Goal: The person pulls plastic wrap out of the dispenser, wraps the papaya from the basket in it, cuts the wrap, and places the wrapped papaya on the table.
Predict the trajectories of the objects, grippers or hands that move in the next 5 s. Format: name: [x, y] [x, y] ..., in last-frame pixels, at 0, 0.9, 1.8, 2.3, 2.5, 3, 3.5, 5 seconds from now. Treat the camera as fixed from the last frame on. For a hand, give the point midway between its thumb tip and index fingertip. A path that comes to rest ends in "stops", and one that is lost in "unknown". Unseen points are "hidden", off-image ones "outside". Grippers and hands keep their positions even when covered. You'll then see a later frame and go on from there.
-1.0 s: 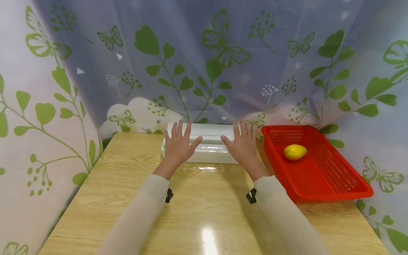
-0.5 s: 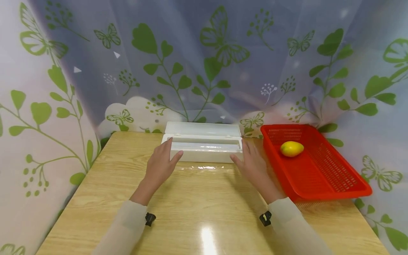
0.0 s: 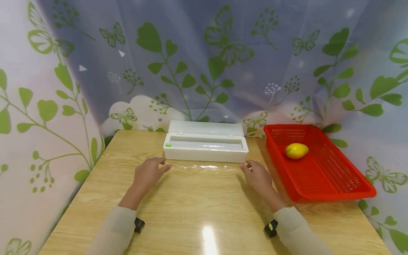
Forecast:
clear plastic wrap sheet: [205, 164] [205, 163] [205, 157] [205, 156] [205, 157] [206, 158] [206, 151] [206, 139]
left hand: [171, 161] [174, 166] [172, 162] [174, 160] [172, 161] [171, 163] [172, 153] [171, 134]
right hand: [242, 161] [236, 166] [240, 164] [242, 160] [242, 161] [242, 162] [243, 151] [243, 135]

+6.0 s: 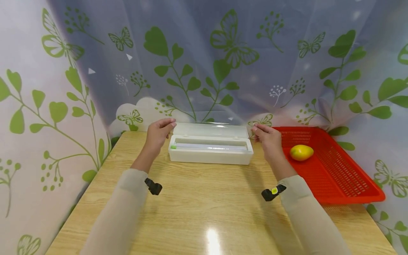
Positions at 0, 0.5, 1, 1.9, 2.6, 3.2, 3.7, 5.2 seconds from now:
clear plastic wrap sheet: [211, 132] [212, 126] [212, 122] [213, 114] [212, 107] [212, 104] [215, 112] [215, 171]
left hand: [177, 122] [177, 115] [175, 108] [174, 95] [173, 84] [170, 81] [166, 93] [162, 182]
right hand: [250, 126] [251, 118] [252, 110] [255, 97] [257, 85] [258, 81] [265, 94] [277, 179]

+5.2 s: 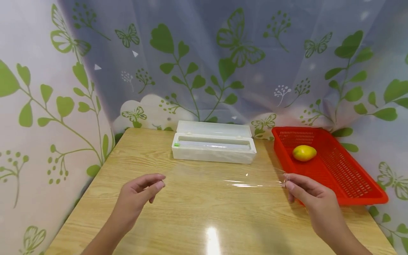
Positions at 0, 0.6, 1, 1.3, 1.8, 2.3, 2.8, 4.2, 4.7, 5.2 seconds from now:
clear plastic wrap sheet: [219, 169] [214, 183] [213, 188] [213, 189] stops
left hand: [166, 178] [169, 198] [172, 206] [172, 206] [175, 209] [176, 212] stops
right hand: [280, 178] [263, 203] [258, 211] [256, 214] [259, 208] [256, 216] [256, 219] [297, 139] [296, 135] [299, 140]

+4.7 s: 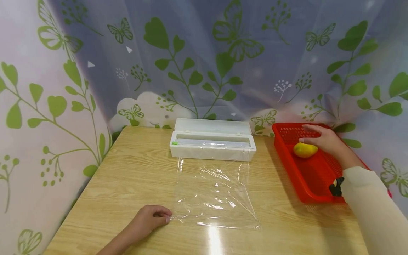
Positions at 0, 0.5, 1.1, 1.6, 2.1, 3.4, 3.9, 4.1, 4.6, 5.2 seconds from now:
yellow papaya: [305, 149] [305, 149] [302, 149] [301, 149] [301, 149] [290, 130] [256, 151] [242, 159] [216, 178] [209, 185]
clear plastic wrap sheet: [214, 190] [214, 190] [213, 189] [213, 190] [213, 190] [213, 189] [213, 189] [212, 189] [208, 192] [206, 193]
right hand: [296, 132] [300, 137] [300, 144] [297, 142] [297, 142] [287, 124] [254, 146] [242, 154] [216, 171] [209, 178]

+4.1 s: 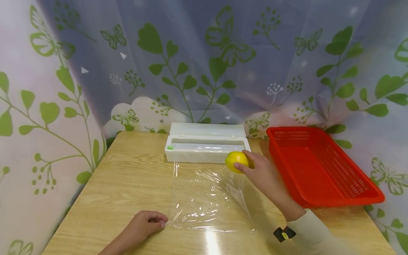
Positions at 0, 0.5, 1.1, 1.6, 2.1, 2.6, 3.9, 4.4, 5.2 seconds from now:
yellow papaya: [237, 161] [212, 180] [205, 188] [206, 188] [207, 188] [211, 189] stops
clear plastic wrap sheet: [208, 192] [204, 195] [202, 197] [202, 197] [203, 198] [208, 195] [209, 193] [209, 185] [209, 178]
left hand: [169, 219] [169, 219] [169, 218] [170, 218] [170, 218] [169, 218] [168, 214] [167, 206] [170, 180]
right hand: [237, 156] [212, 174] [205, 181] [206, 181] [209, 180] [231, 193] [251, 222] [254, 203] [250, 177]

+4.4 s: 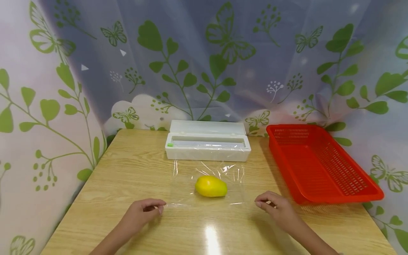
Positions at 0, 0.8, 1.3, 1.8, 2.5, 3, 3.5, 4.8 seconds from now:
yellow papaya: [211, 186] [211, 186] [211, 182] [212, 179] [211, 174] [210, 173] [210, 173] [211, 175]
clear plastic wrap sheet: [209, 183] [209, 176] [209, 173] stops
left hand: [167, 203] [170, 177] [174, 164] [176, 159] [176, 163] stops
right hand: [253, 200] [250, 175] [248, 165] [245, 163] [243, 165] [240, 168] [240, 165] [244, 165]

